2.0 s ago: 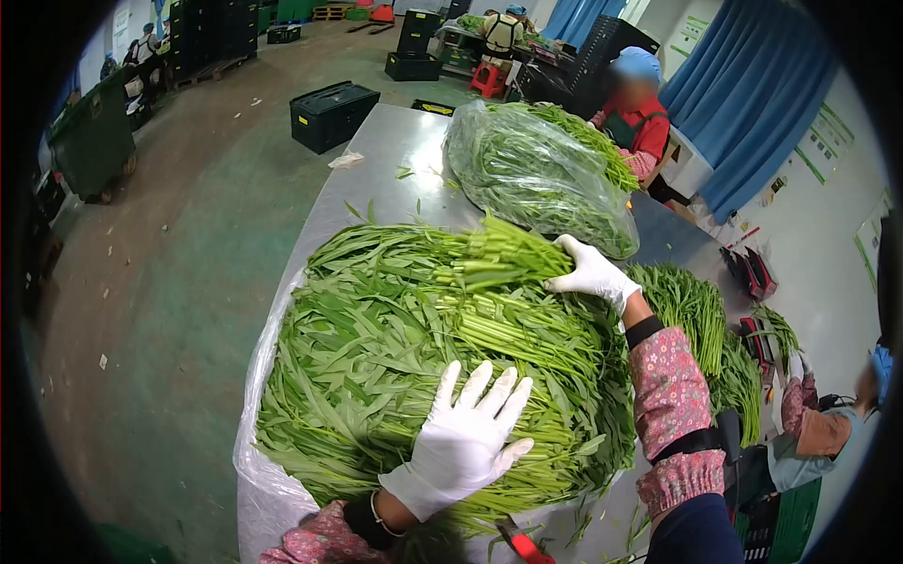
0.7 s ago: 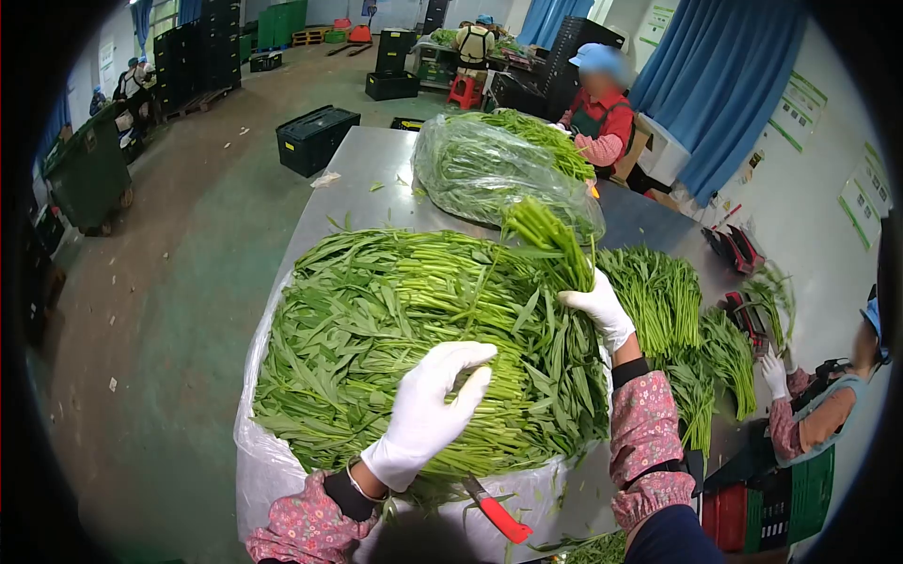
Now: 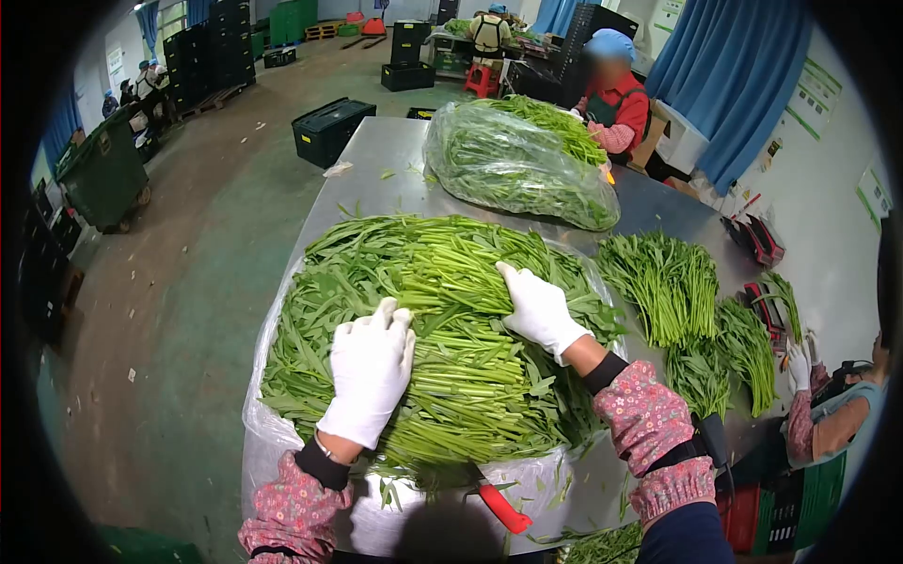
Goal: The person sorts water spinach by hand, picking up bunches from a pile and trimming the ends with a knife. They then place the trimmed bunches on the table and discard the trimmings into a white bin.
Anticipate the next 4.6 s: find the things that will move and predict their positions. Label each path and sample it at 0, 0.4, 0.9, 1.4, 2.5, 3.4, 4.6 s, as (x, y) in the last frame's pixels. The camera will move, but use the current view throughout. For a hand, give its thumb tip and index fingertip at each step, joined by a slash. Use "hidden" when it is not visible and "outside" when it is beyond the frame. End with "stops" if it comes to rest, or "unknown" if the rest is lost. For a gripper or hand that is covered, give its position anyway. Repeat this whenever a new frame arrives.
bunch of water spinach: (497, 286) (574, 275) (543, 286) (515, 350) (593, 460) (305, 563) outside
red-handled knife: (499, 505) (499, 505) (499, 505) (499, 505) (499, 505) (486, 491) outside
left hand: (407, 335)/(403, 315) (496, 326)/(506, 318) (547, 315)/(551, 301) (542, 348)/(518, 327) (603, 492)/(606, 459) outside/(312, 532) outside
right hand: (510, 317)/(501, 264) (576, 290)/(577, 250) (552, 307)/(547, 259) (592, 297)/(585, 279) (639, 484)/(635, 404) (482, 498)/(498, 485) outside

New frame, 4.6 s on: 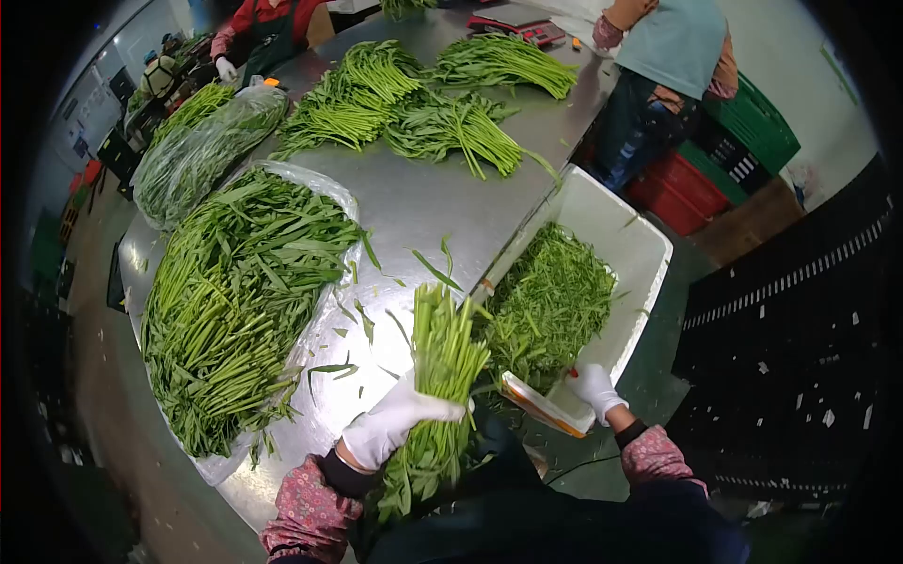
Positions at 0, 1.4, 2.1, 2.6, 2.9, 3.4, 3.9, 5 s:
bunch of water spinach: (437, 395) (421, 367) (292, 412) (417, 342) (405, 366) (415, 346) (420, 345) (436, 362)
red-handled knife: (571, 372) (503, 360) (409, 364) (342, 363) stops
left hand: (462, 415)/(469, 375) (414, 383)/(410, 346) (255, 349)/(267, 323) (450, 421)/(403, 345) (414, 384)/(424, 377) (421, 394)/(401, 349) (412, 375)/(423, 374) (431, 410)/(424, 389)
right hand: (561, 371)/(561, 367) (490, 367)/(499, 355) (304, 430)/(293, 403) (414, 355)/(404, 328) (438, 353)/(426, 338) (440, 340)/(441, 308) (477, 333)/(489, 302) (503, 328)/(518, 304)

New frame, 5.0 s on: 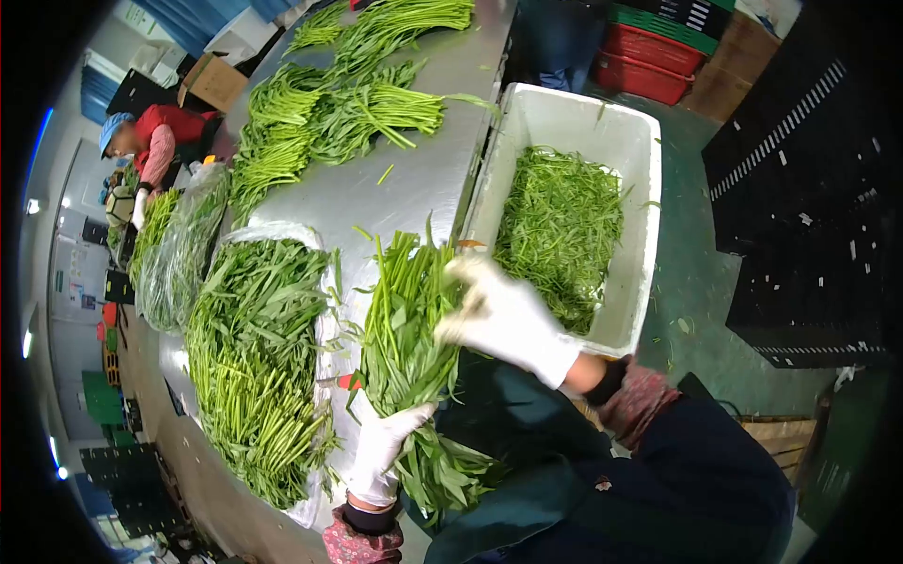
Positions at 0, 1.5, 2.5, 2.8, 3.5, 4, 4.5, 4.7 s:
bunch of water spinach: (413, 360) (397, 307) (382, 315) (391, 343) (394, 365) (399, 396) (408, 401) (416, 404)
left hand: (421, 410)/(415, 389) (380, 347)/(334, 284) (376, 379)/(325, 319) (367, 402)/(338, 352) (363, 413)/(339, 347) (356, 434)/(329, 370) (371, 448)/(346, 388) (383, 444)/(375, 382)
right hand: (456, 305)/(468, 270) (564, 225)/(555, 213) (423, 331)/(434, 312) (539, 255)/(547, 254) (475, 314)/(481, 294) (527, 272)/(536, 257) (523, 275)/(538, 260) (470, 341)/(478, 310)

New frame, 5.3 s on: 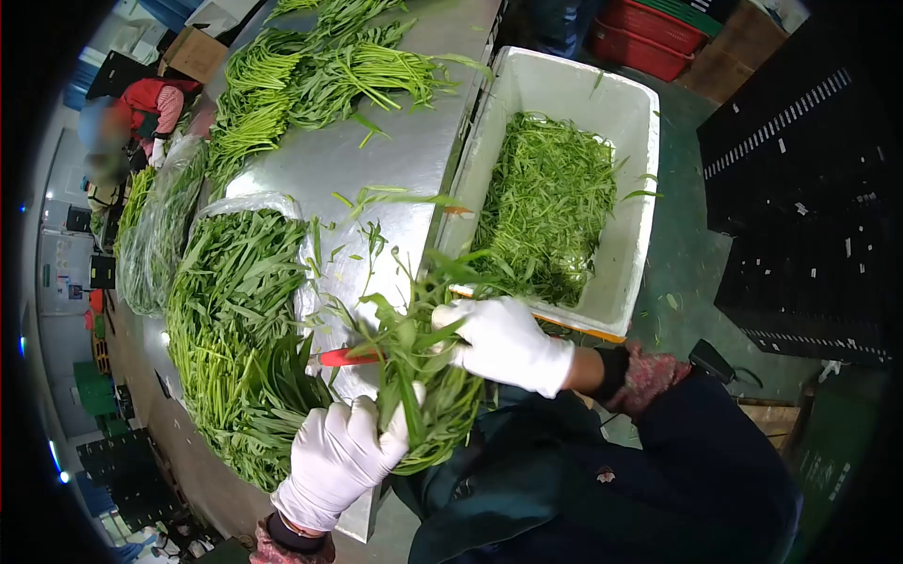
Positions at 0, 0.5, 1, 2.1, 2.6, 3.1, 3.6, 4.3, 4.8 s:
bunch of water spinach: (416, 395) (422, 423) (421, 431) (413, 448) (407, 458) (405, 460) (396, 442) (355, 413) (346, 395)
left hand: (363, 426)/(409, 387) (396, 447)/(438, 428) (388, 455)/(449, 436) (360, 473)/(410, 457) (360, 476)/(404, 460) (356, 477)/(407, 464) (342, 471)/(360, 451) (339, 457)/(288, 418) (338, 441)/(284, 398)
right hand: (446, 344)/(453, 317) (476, 357)/(476, 342) (504, 338)/(504, 329) (463, 382)/(458, 364) (452, 418)/(437, 410) (443, 411)/(453, 389) (472, 362)/(436, 342) (467, 228)/(466, 202) (426, 261)/(419, 262)

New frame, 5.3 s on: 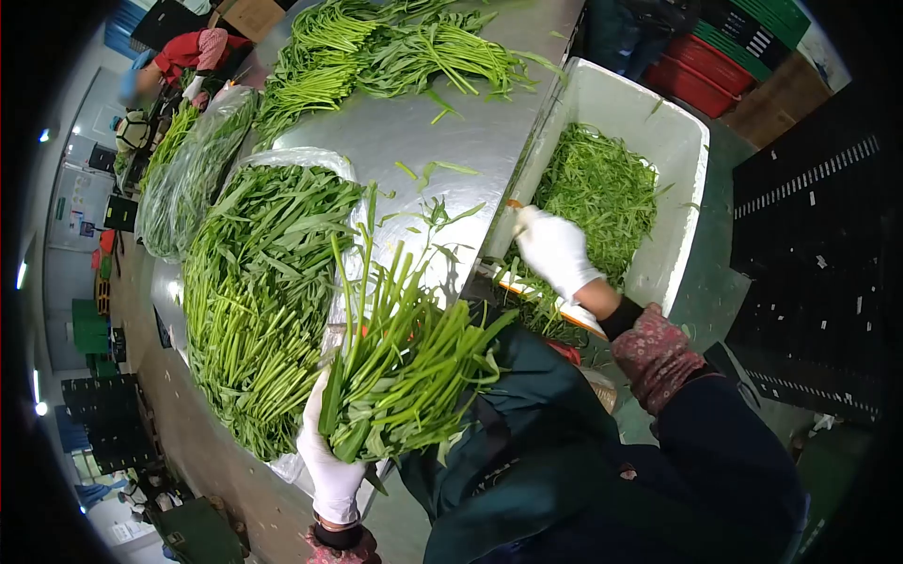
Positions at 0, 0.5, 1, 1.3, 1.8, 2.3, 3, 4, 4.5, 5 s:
bunch of water spinach: (402, 378) (424, 391) (410, 403) (424, 415) (426, 408) (425, 405) (401, 381) stops
left hand: (374, 421)/(323, 372) (396, 429)/(354, 380) (354, 453)/(311, 412) (376, 467)/(333, 418) (398, 449)/(365, 400) (397, 443)/(372, 388) (384, 417)/(322, 381) (382, 425)/(328, 386) (374, 416)/(359, 396) (378, 424)/(343, 391)
right hand: (501, 241)/(505, 238) (437, 331)/(439, 309) (460, 294)/(443, 254) (496, 238)/(493, 237) (499, 230)/(493, 241) (498, 237)/(504, 234) (472, 263)/(477, 253) (494, 225)/(498, 225) (463, 264)/(480, 250) (459, 303)/(470, 294)

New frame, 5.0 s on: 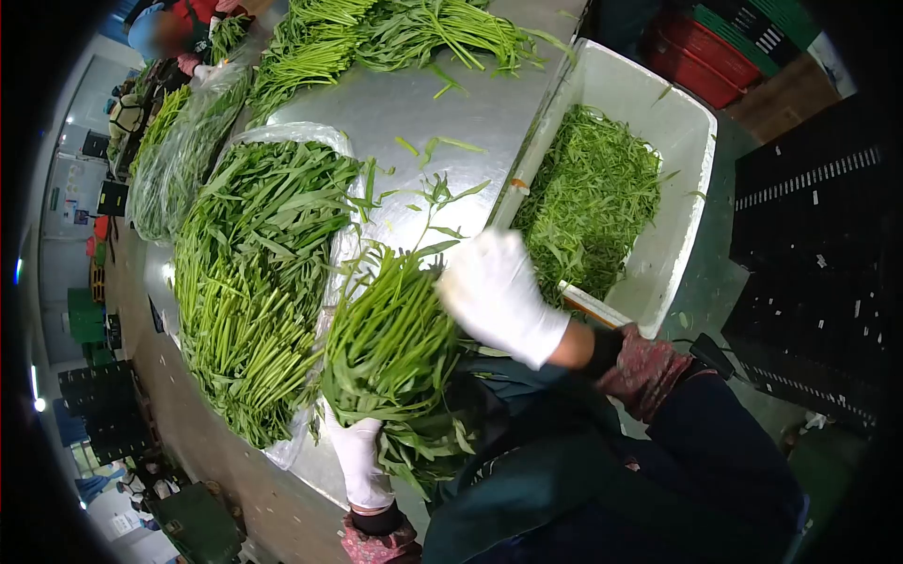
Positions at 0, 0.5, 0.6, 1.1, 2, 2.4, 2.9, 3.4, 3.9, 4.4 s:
bunch of water spinach: (395, 369) (387, 359) (387, 360) (394, 363) (405, 360) (418, 361) (413, 354) (422, 355) (417, 352) (405, 363)
left hand: (376, 412)/(339, 378) (374, 397)/(381, 387) (374, 401)/(381, 393) (364, 402)/(387, 404) (384, 408)/(406, 388) (385, 408)/(410, 391) (379, 398)/(401, 383) (403, 401)/(420, 382) (397, 393)/(412, 370) (380, 406)/(401, 386)
right hand: (463, 286)/(474, 276) (399, 333)/(408, 335) (404, 325)/(410, 328) (510, 206)/(498, 220) (536, 237)/(534, 222) (501, 269)/(497, 278) (575, 239)/(568, 226) (513, 271)/(503, 288) (488, 312)/(491, 334) (484, 301)/(484, 244)

